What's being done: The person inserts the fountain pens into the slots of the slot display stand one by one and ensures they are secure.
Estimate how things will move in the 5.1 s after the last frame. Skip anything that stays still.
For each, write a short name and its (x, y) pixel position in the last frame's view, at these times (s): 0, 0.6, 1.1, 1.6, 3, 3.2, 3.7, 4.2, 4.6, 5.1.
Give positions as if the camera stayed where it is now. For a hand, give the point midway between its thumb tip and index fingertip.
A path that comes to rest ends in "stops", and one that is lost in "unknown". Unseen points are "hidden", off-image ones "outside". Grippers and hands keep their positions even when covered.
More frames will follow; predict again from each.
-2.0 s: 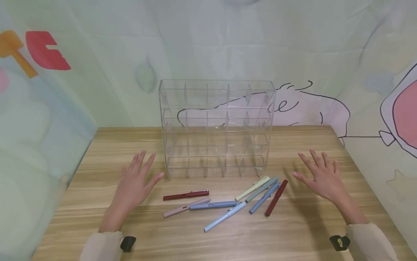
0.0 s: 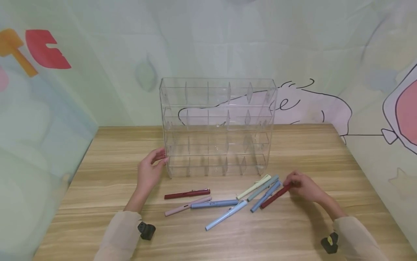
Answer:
dark red fountain pen: (276, 196) (283, 198) (275, 177) (247, 158) (192, 140) (190, 141) stops
right hand: (278, 186) (282, 190) (280, 175) (252, 159) (191, 138) (188, 140) (186, 141) (191, 139) stops

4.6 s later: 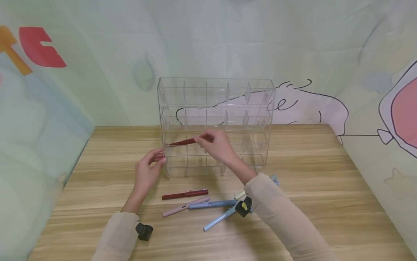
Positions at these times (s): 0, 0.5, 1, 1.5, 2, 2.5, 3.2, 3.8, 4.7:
medium blue fountain pen: (263, 197) (263, 197) (263, 197) (263, 197) (263, 197) (264, 197) (263, 197) (267, 197) (263, 172)
right hand: (189, 139) (188, 140) (189, 141) (200, 141) (248, 171) (264, 188) (262, 191) (265, 194) (265, 173)

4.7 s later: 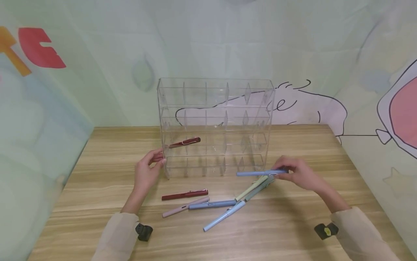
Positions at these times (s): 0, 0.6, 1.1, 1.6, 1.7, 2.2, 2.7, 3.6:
medium blue fountain pen: (263, 173) (235, 146) (218, 140) (210, 141) (208, 142) (205, 143) stops
right hand: (265, 173) (238, 147) (218, 143) (207, 143) (206, 143) (203, 142) (212, 141) (211, 141)

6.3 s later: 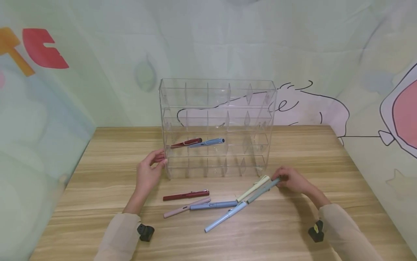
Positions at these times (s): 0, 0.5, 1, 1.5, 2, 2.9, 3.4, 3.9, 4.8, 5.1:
gray-green fountain pen: (264, 191) (270, 192) (273, 182) (258, 143) (242, 139) (230, 142) stops
right hand: (266, 182) (271, 188) (279, 175) (269, 145) (245, 141) (231, 142) (233, 141) (232, 141) (258, 166) (259, 178)

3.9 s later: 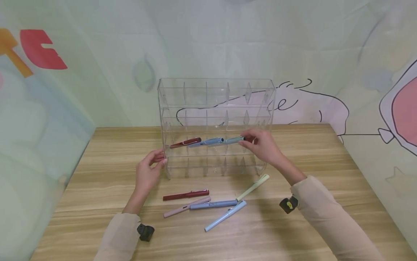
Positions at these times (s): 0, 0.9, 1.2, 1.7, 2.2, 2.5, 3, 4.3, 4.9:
pale yellow-green fountain pen: (253, 188) (253, 188) (253, 188) (253, 188) (252, 187) (253, 187) (257, 186) (264, 140) (252, 140)
right hand: (232, 140) (257, 165) (259, 177) (254, 181) (254, 181) (254, 183) (258, 185) (265, 142) (249, 141)

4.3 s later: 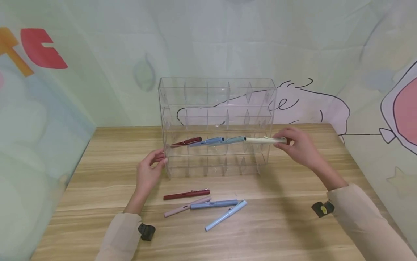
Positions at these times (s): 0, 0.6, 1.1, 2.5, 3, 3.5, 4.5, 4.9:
pale yellow-green fountain pen: (265, 140) (252, 140) stops
right hand: (266, 142) (250, 140) (248, 141) (256, 141) (257, 141) (249, 177) (233, 206) (233, 208)

